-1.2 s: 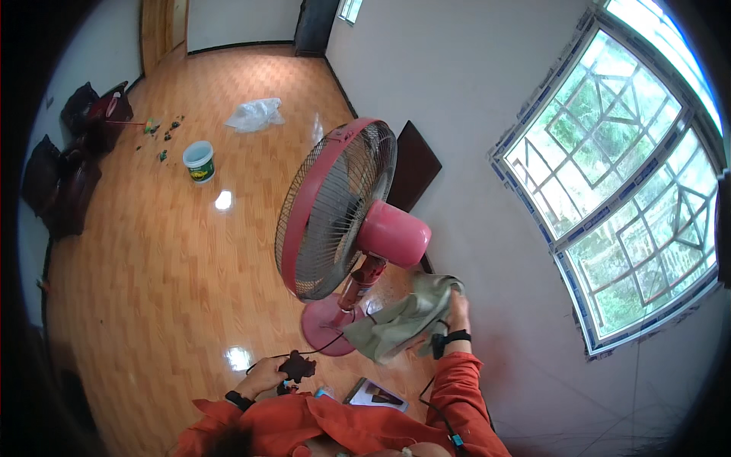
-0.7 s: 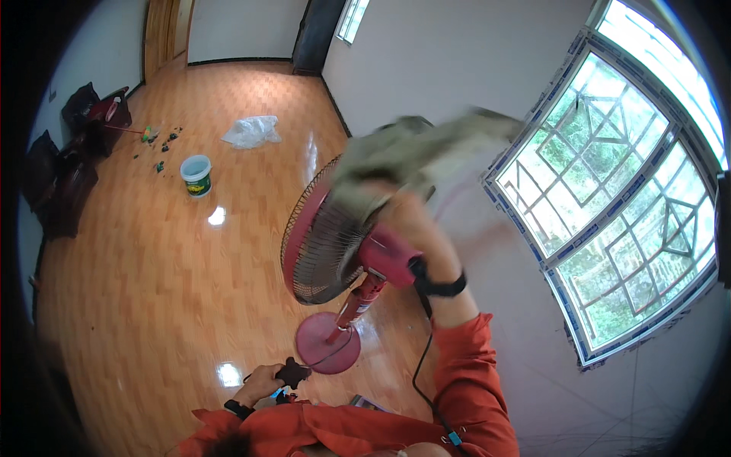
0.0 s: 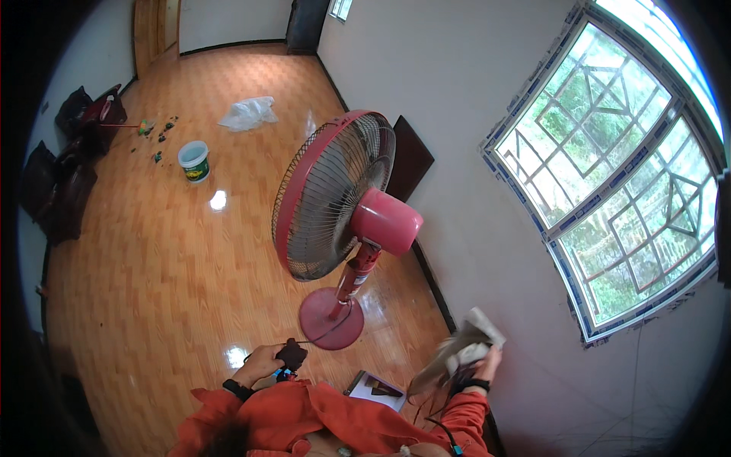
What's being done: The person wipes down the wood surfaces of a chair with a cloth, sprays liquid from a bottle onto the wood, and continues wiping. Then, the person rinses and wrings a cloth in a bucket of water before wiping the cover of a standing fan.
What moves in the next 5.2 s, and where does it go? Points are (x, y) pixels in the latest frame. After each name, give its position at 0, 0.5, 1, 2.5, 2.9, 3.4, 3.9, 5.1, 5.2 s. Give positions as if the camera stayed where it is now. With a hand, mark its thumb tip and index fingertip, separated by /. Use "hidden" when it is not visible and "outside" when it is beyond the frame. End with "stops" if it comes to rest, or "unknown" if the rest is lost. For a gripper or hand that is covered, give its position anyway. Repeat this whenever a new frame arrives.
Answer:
olive green apron cloth: (459, 352) (319, 267) (413, 273) (236, 228) (283, 303) (251, 175) (259, 85) (265, 180) (265, 180)
dark brown cloth: (291, 355) (290, 354) (291, 351) (251, 348) (261, 344) (230, 308) (227, 293) (291, 338) (310, 339)
black fan power cord: (313, 339) (302, 343) (312, 341) (265, 338) (256, 323) (247, 305) (239, 288) (259, 318) (260, 316)
left hand: (279, 362)/(284, 352) (283, 358)/(287, 350) (279, 359)/(282, 350) (245, 355)/(246, 347) (253, 344)/(258, 335) (225, 309)/(235, 304) (231, 300)/(242, 294) (254, 325)/(265, 316) (253, 319)/(263, 311)
right hand: (493, 338)/(489, 334) (368, 341)/(369, 339) (475, 295)/(468, 290) (238, 202)/(228, 199) (278, 287)/(272, 287) (242, 147)/(247, 147) (229, 158)/(229, 154) (303, 346)/(306, 333) (334, 348)/(333, 333)

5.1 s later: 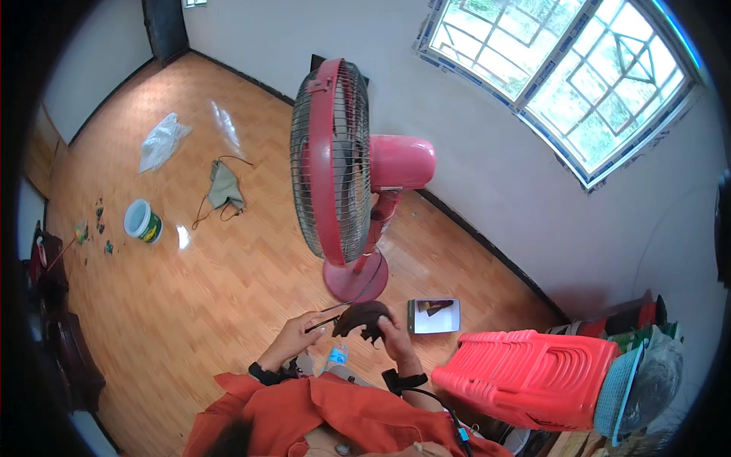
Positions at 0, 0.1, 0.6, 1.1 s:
dark brown cloth: (363, 318) (384, 307) (399, 132) (392, 171)
black fan power cord: (323, 320) (323, 317) (335, 298) (365, 304)
left hand: (324, 330)/(326, 314) (319, 325)/(321, 311) (331, 304)/(333, 293) (380, 311)/(378, 302)
right hand: (379, 317)/(372, 304) (410, 301)/(398, 289) (406, 147)/(411, 122) (390, 139)/(389, 134)

